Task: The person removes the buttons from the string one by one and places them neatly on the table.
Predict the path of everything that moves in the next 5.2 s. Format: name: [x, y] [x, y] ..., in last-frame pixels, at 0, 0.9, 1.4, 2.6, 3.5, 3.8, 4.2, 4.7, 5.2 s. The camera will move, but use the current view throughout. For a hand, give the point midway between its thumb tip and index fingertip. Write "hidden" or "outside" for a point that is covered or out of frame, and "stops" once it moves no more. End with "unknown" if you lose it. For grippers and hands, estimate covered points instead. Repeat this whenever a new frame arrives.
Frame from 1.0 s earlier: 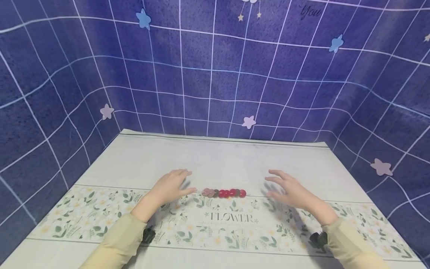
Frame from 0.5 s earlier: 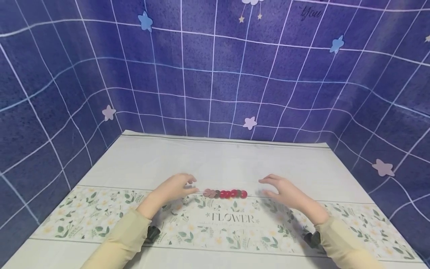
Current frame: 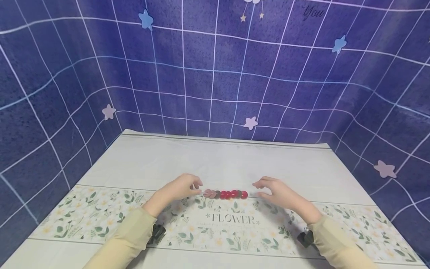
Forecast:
red button: [245, 195] [245, 195] [244, 194] [246, 194] [246, 193] [247, 192] [249, 191] [251, 192] [253, 191]
right hand: [250, 190] [241, 192] [239, 194] [237, 196] [239, 195] [241, 194] [242, 193] stops

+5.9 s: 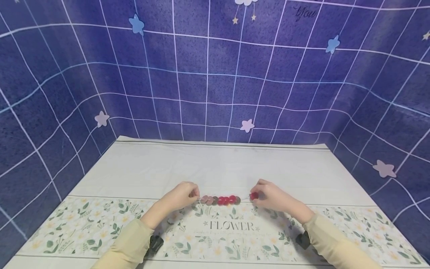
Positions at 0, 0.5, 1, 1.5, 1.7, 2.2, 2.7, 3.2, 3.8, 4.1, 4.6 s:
right hand: [248, 198] [251, 198] [251, 200] [251, 201] [250, 201] [250, 200] [251, 197] [247, 193] [241, 194] [238, 196] [235, 196]

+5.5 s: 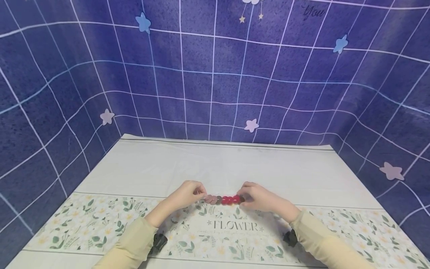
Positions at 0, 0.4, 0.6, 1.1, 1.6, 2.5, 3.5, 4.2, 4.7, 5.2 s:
dark brown button: [242, 199] [243, 198] [243, 198] [243, 199] [243, 198] [247, 198] [252, 197] [256, 197] [257, 196] [259, 196]
right hand: [234, 200] [232, 202] [233, 202] [233, 203] [235, 201] [240, 201] [245, 200] [248, 199] [251, 198] [253, 197]

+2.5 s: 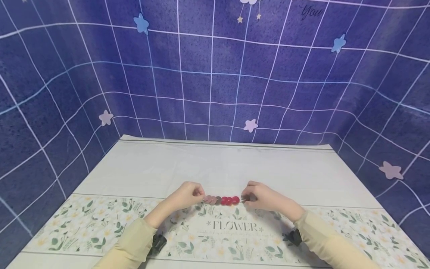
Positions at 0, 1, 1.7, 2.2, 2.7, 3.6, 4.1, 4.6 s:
dark brown button: [246, 198] [251, 197] [255, 197] [257, 197] [259, 196] [265, 197] [268, 197] [270, 198]
right hand: [239, 201] [244, 200] [247, 199] [250, 198] [252, 197] [258, 198] [262, 198] [264, 200]

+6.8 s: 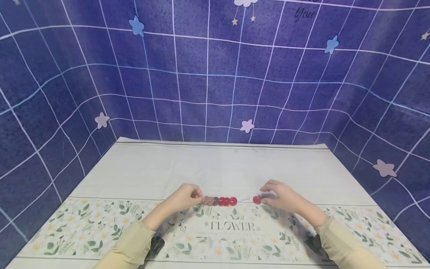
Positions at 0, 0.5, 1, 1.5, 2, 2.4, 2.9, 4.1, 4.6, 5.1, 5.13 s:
right hand: [257, 195] [250, 195] [244, 195] [238, 197] [234, 197] [232, 197] [230, 199] [226, 203] stops

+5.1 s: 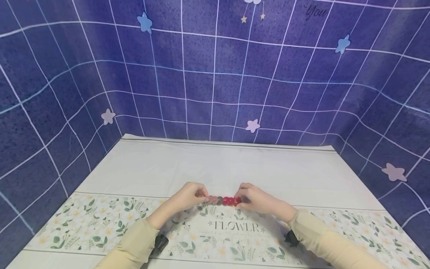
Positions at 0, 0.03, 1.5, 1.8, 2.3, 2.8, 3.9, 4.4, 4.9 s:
red button: [239, 200] [238, 200] [242, 200] [243, 200] [245, 199] [248, 197] [253, 197] [254, 197] [256, 196]
right hand: [230, 204] [230, 204] [235, 202] [236, 202] [239, 201] [241, 199] [246, 199] stops

